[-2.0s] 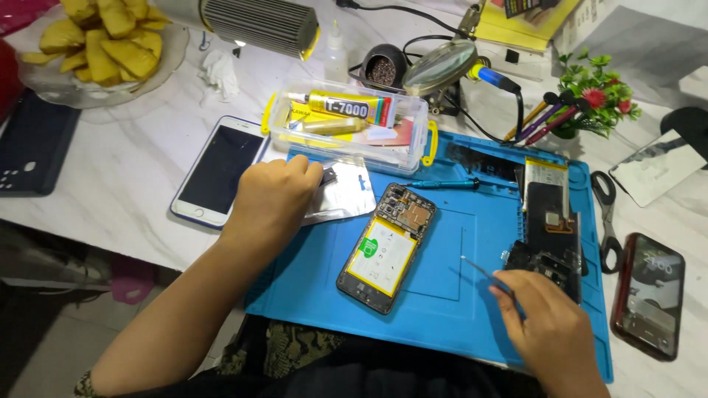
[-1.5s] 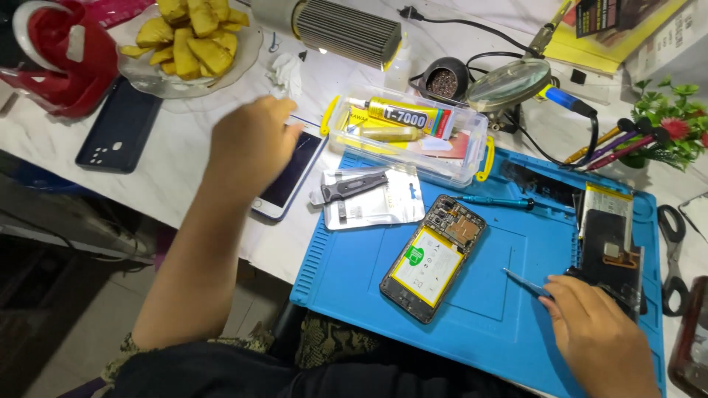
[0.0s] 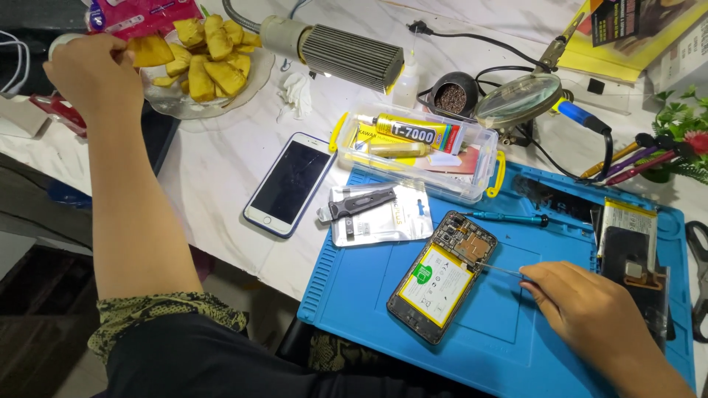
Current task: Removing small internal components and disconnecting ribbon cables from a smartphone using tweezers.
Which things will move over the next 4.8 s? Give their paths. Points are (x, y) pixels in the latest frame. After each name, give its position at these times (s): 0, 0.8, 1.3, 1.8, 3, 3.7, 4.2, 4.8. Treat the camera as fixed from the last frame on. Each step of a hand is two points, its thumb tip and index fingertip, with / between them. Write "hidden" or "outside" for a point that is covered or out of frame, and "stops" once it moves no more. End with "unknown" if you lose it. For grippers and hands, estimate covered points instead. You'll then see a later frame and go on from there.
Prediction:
metal tweezers: (513, 274) (512, 279) (511, 277) (508, 284) (514, 287) (521, 283) stops
piece of yellow fried snack: (149, 51) (183, 81) (202, 99) (202, 101) (296, 164) hidden hidden hidden
left hand: (130, 47)/(118, 44) (176, 104)/(192, 88) (185, 114)/(192, 103) (181, 111)/(199, 101) (268, 180)/(271, 159) outside unknown
right hand: (526, 292)/(524, 276) (526, 298)/(522, 281) (525, 294)/(520, 280) (523, 303)/(519, 286) (526, 305)/(525, 289) (535, 300)/(538, 289) stops

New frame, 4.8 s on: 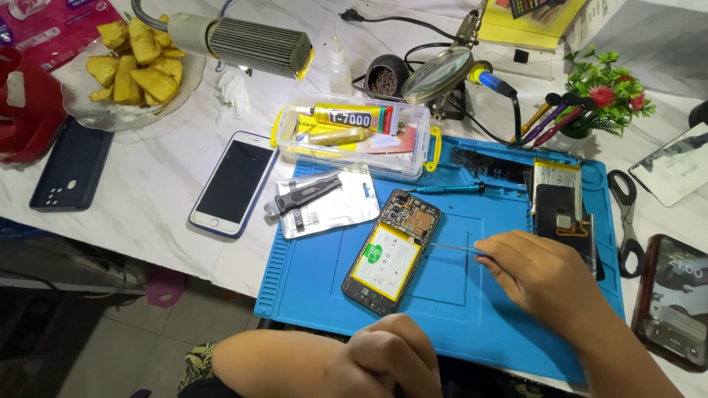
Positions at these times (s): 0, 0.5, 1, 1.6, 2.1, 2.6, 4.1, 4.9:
opened smartphone with exposed battery: (391, 253) (391, 253) (391, 253) (391, 253) (391, 253) (391, 253) (392, 257) (406, 256)
metal tweezers: (466, 250) (468, 250) (469, 247) (475, 247) (476, 249) (477, 247) (491, 264) (490, 273)
piece of yellow fried snack: hidden (235, 153) (119, 102) (196, 188) outside (106, 102) hidden hidden
left hand: outside (229, 156)/(227, 148) (109, 104)/(106, 94) (311, 352)/(313, 357) outside/(350, 393) (107, 99)/(92, 91) (357, 302)/(370, 274) (388, 240)/(400, 217)
right hand: (481, 260)/(480, 248) (481, 261)/(481, 251) (481, 259)/(482, 249) (485, 261)/(485, 247) (489, 263)/(486, 248) (487, 261)/(486, 247) (465, 277)/(444, 276) (465, 261)/(444, 256)

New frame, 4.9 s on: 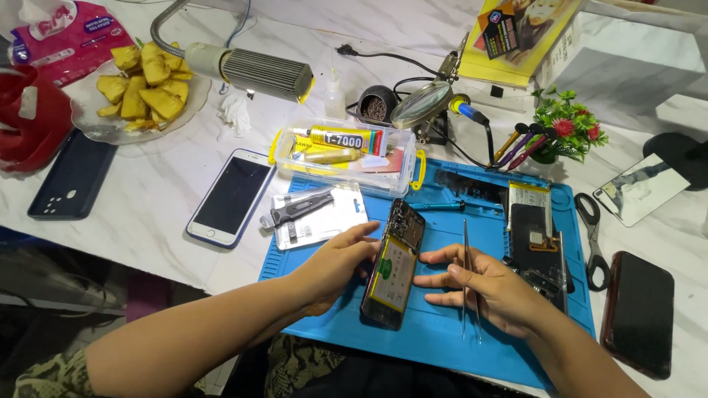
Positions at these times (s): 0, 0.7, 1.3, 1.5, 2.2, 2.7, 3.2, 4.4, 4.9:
opened smartphone with exposed battery: (393, 264) (417, 249) (390, 198) (386, 206) (407, 238) (411, 248) (416, 257) (420, 268) (422, 272)
metal tweezers: (469, 279) (555, 238) (495, 251) (482, 247) (551, 268) (547, 266) (558, 266) (519, 295) (514, 296)
left hand: (376, 246)/(388, 227) (409, 223)/(415, 211) (355, 170)/(405, 162) (343, 166)/(410, 166) (377, 185)/(437, 202) (388, 196)/(448, 212) (392, 200)/(455, 225) (400, 210)/(457, 239) (405, 218)/(456, 245)
right hand: (446, 267)/(427, 264) (525, 236)/(506, 239) (467, 249)/(466, 253) (463, 250)/(466, 256) (491, 244)/(500, 237) (503, 241)/(508, 222) (505, 248)/(503, 235) (464, 270)/(466, 256) (464, 266)/(463, 261)

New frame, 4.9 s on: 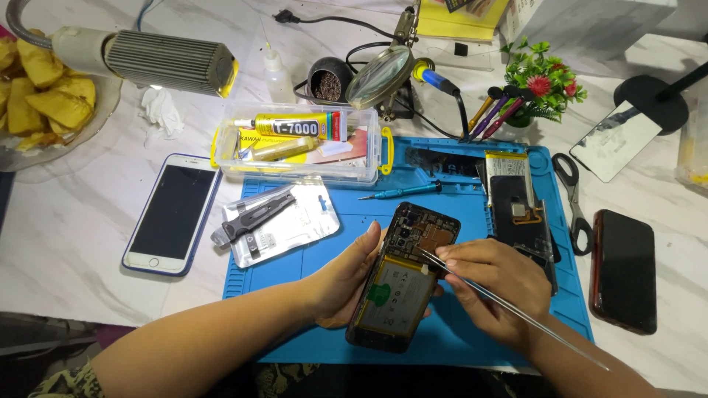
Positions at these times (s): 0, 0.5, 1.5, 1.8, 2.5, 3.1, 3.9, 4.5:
opened smartphone with exposed battery: (403, 277) (405, 285) (401, 293) (400, 298) (398, 298) (397, 299) (402, 305) (400, 307)
metal tweezers: (510, 307) (552, 301) (530, 295) (535, 298) (557, 290) (535, 300) (569, 268) (558, 271)
left hand: (376, 226)/(437, 244) (404, 262)/(442, 253) (419, 290)/(428, 268) (420, 295)/(431, 273) (419, 291)/(429, 274) (417, 289)/(426, 276) (423, 302)/(433, 281) (423, 300)/(431, 280)
right hand: (450, 276)/(447, 270) (479, 260)/(480, 253) (463, 256)/(459, 251) (464, 260)/(463, 253) (476, 254)/(475, 249) (467, 260)/(464, 253) (482, 253)/(489, 254) (473, 253)/(478, 254)

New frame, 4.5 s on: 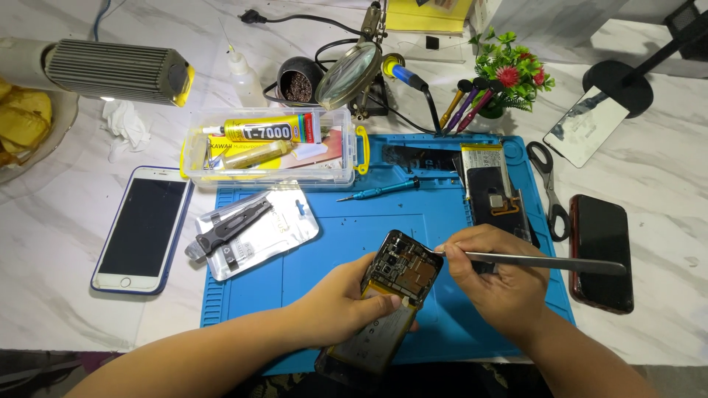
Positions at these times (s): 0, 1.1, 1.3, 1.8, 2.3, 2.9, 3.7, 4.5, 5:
metal tweezers: (531, 261) (530, 262) (544, 254) (545, 267) (519, 293) (521, 295) (528, 292) (536, 291) (524, 302)
right hand: (449, 248)/(454, 249) (448, 248)/(452, 255) (458, 243)/(459, 250) (459, 247)/(462, 249) (445, 255)/(452, 250) (443, 260)/(452, 252) (446, 258)/(456, 251) (451, 259)/(459, 252) (445, 263)/(452, 256)

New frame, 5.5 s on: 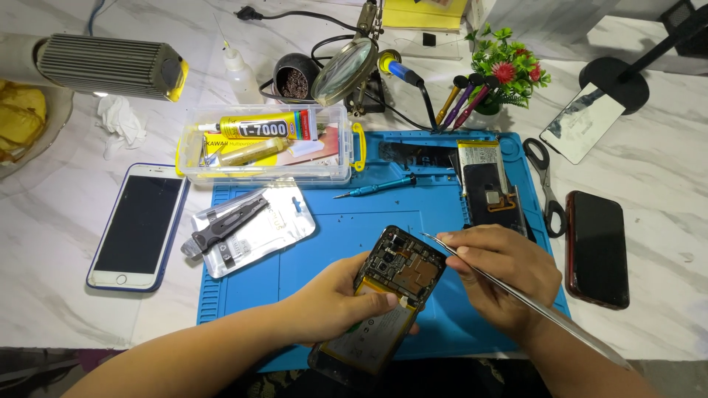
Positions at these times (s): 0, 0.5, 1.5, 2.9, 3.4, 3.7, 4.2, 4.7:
metal tweezers: (523, 298) (513, 318) (499, 323) (507, 320) (514, 322) (496, 313) (496, 286) (496, 280)
right hand: (447, 262)/(456, 254) (436, 275)/(443, 265) (437, 280)/(442, 273) (432, 278)/(437, 270) (435, 274)/(443, 269) (424, 270)/(431, 263) (423, 254)/(430, 250) (423, 249)/(429, 247)

